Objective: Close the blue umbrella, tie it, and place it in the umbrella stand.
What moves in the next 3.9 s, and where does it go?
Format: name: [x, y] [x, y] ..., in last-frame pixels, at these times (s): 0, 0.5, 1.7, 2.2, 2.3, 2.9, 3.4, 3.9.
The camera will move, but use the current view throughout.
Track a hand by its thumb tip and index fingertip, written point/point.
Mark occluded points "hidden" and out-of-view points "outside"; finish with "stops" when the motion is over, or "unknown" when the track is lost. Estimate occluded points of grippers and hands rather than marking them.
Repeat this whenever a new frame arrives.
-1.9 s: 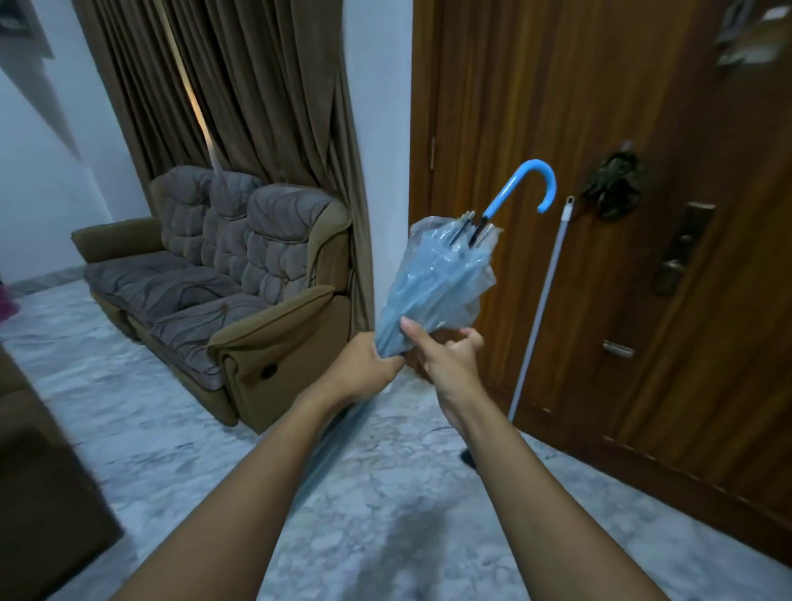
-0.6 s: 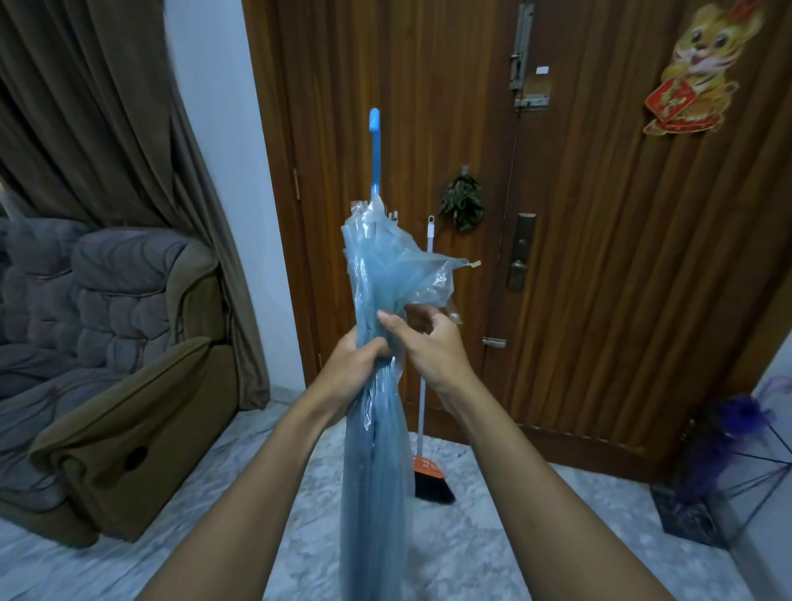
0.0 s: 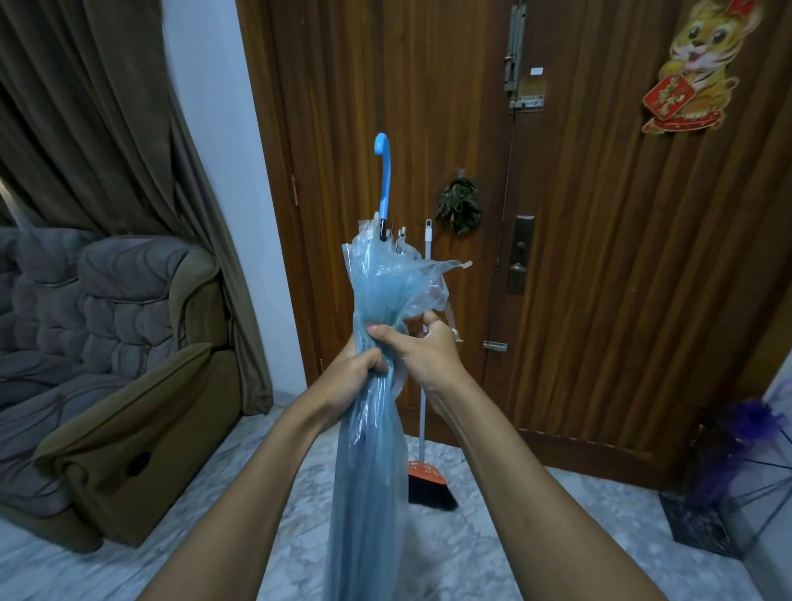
translucent blue umbrella: [372, 403] [371, 408] [331, 409] [317, 409] [314, 412] [316, 416] [321, 411] [319, 411]
left hand: [385, 367]/[393, 331] [402, 373]/[375, 320] [341, 370]/[337, 344] [321, 364]/[326, 360] [325, 370]/[333, 370] [330, 357]/[326, 356] [335, 349]/[343, 347] [325, 355]/[326, 348]
right hand: [371, 325]/[392, 312] [361, 326]/[380, 321] [414, 241]/[405, 246] [442, 274]/[429, 289] [427, 285]/[427, 276] [379, 315]/[375, 322] [346, 330]/[333, 347] [383, 303]/[374, 317]

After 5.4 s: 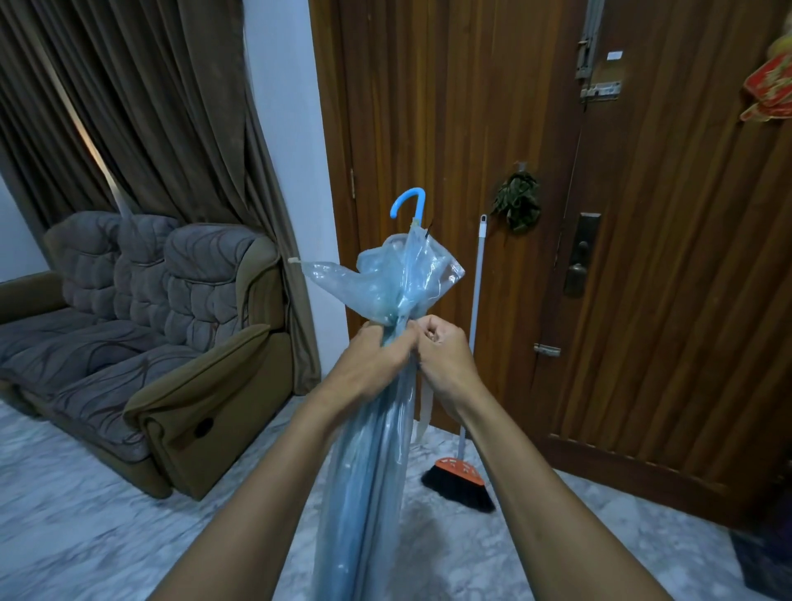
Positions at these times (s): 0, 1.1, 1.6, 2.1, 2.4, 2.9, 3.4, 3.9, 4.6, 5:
translucent blue umbrella: [381, 403] [375, 382] [380, 382] [383, 374] [377, 364] [379, 392] [379, 380] [389, 380] [370, 377] [378, 374]
left hand: [416, 325]/[425, 343] [377, 309]/[410, 343] [362, 292]/[375, 310] [372, 292]/[402, 302] [374, 289]/[366, 291] [410, 360]/[372, 290] [398, 345]/[406, 297] [413, 349]/[403, 315] [377, 357]/[394, 327] [386, 344]/[379, 320]
right hand: [405, 320]/[403, 342] [399, 311]/[379, 321] [406, 329]/[395, 326] [404, 326]/[394, 325] [395, 332]/[401, 311] [404, 318]/[397, 312] [407, 305]/[407, 317] [403, 316]/[401, 313] [389, 308]/[390, 297] [396, 305]/[384, 315]

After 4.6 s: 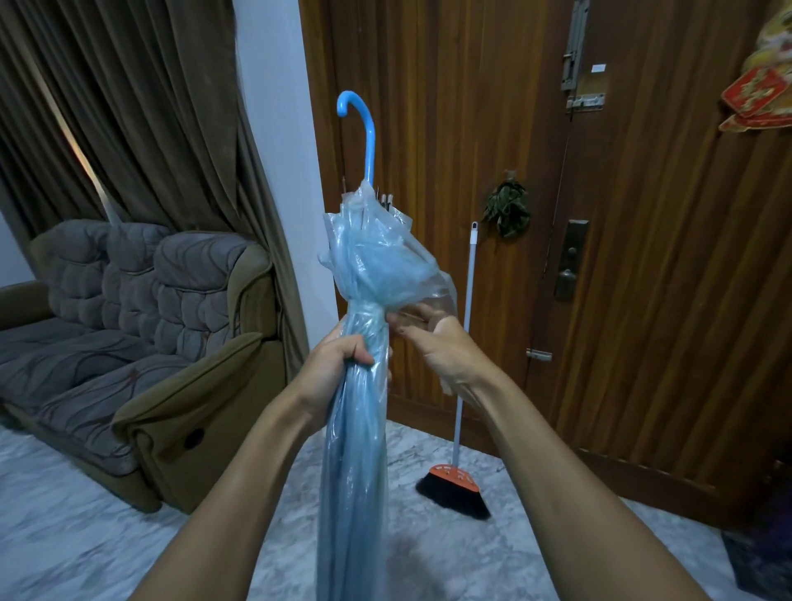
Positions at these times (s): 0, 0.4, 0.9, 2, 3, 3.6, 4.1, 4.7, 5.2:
translucent blue umbrella: [363, 384] [371, 381] [402, 381] [378, 383] [355, 375] [360, 374] [363, 370] [359, 376] [352, 373]
left hand: [370, 364]/[386, 333] [378, 350]/[371, 327] [398, 346]/[373, 292] [379, 325]/[363, 296] [385, 328]/[379, 294] [384, 329]/[370, 284] [378, 329]/[382, 299] [394, 336]/[378, 293] [362, 322]/[370, 304]
right hand: [382, 315]/[382, 304] [389, 312]/[377, 322] [385, 299]/[384, 314] [395, 298]/[394, 308] [390, 293]/[398, 310] [380, 292]/[383, 308] [387, 294]/[375, 306] [377, 295]/[374, 300] [364, 294]/[365, 296]

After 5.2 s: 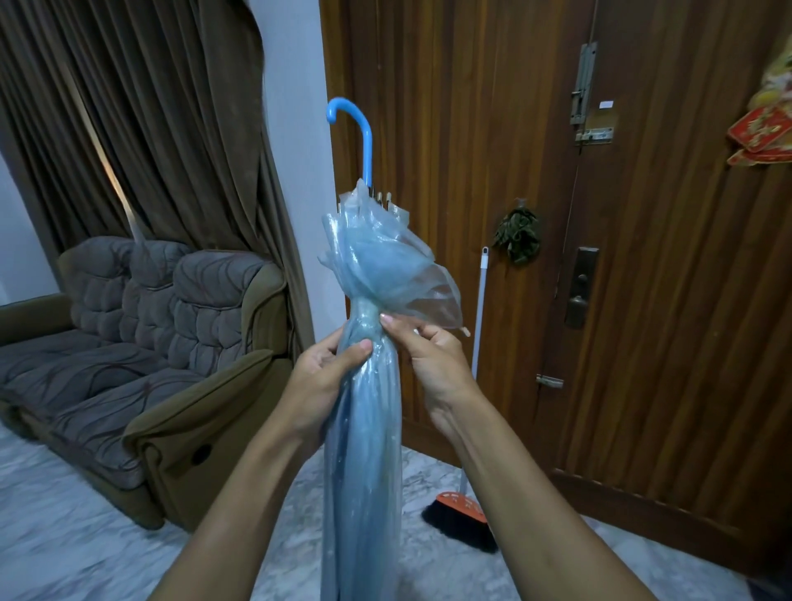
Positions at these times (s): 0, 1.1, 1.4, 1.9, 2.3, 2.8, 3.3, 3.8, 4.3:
translucent blue umbrella: [365, 394] [368, 384] [355, 389] [370, 377] [376, 389] [385, 393] [398, 396] [409, 398] [509, 409]
left hand: [377, 344]/[384, 327] [377, 328]/[363, 300] [370, 331]/[373, 316] [365, 329]/[366, 317] [376, 338]/[380, 315] [380, 341]/[366, 321] [389, 326]/[393, 321] [396, 331]/[400, 323] [528, 353]/[523, 340]
right hand: [379, 318]/[379, 320] [388, 300]/[385, 301] [385, 308]/[384, 308] [380, 305]/[372, 300] [374, 313]/[370, 311] [386, 319]/[366, 331] [390, 324]/[373, 329] [404, 347]/[407, 333] [524, 373]/[542, 355]

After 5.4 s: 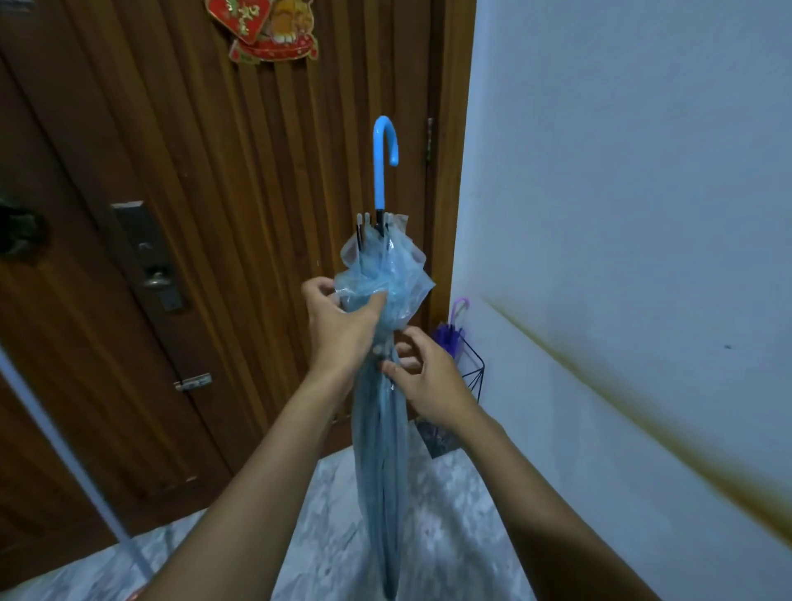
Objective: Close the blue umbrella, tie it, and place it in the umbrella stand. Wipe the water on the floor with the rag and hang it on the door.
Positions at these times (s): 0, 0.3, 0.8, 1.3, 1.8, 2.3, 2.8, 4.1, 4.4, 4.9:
translucent blue umbrella: [380, 372] [388, 318] [431, 273] [458, 274] [454, 327] [456, 357] [458, 360] [448, 326] stops
left hand: [379, 288]/[343, 274] [385, 260]/[380, 252] [436, 238]/[430, 232] [470, 247]/[464, 238] [462, 310]/[458, 300] [461, 347]/[456, 339] [458, 357]/[451, 346] [429, 286]/[427, 288] [358, 245]/[357, 247] [108, 217]/[112, 221]
right hand: [381, 362]/[382, 329] [391, 318]/[390, 295] [433, 275]/[437, 263] [459, 272]/[465, 266] [452, 329]/[459, 330] [453, 360]/[460, 359] [461, 358]/[466, 360] [440, 286]/[441, 287] [371, 240]/[371, 241] [151, 205]/[155, 206]

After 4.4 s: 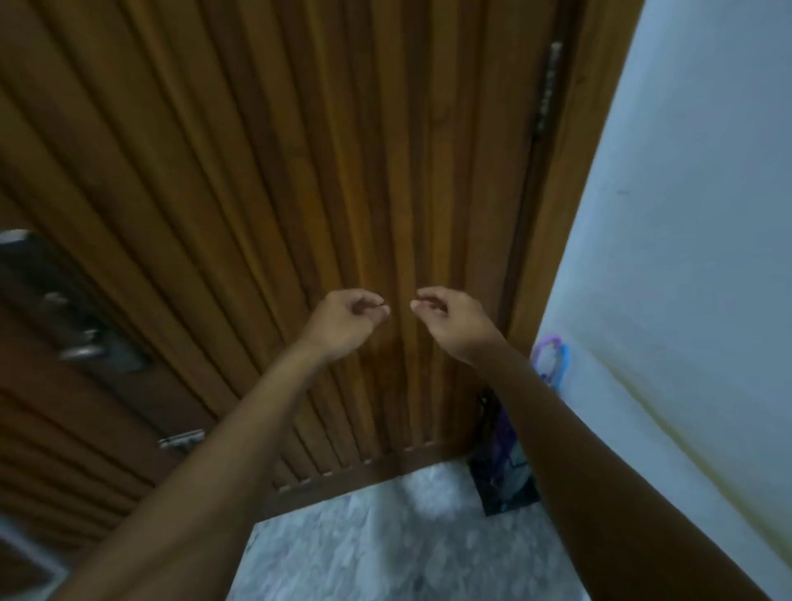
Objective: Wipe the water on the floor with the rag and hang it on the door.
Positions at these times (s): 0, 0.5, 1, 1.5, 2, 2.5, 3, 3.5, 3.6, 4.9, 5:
green checked rag: hidden outside outside outside outside outside [387, 597] [518, 549] [522, 554] [519, 535] [505, 536]
left hand: [389, 306]/[387, 306] outside outside outside outside outside [400, 514]/[398, 515] [521, 517]/[524, 526] [522, 523]/[528, 528] [495, 489]/[500, 494] [495, 490]/[500, 494]
right hand: [412, 303]/[414, 295] outside outside outside outside outside [411, 553]/[412, 506] [528, 546]/[530, 521] [532, 551]/[530, 532] [507, 525]/[510, 515] [490, 530]/[495, 517]

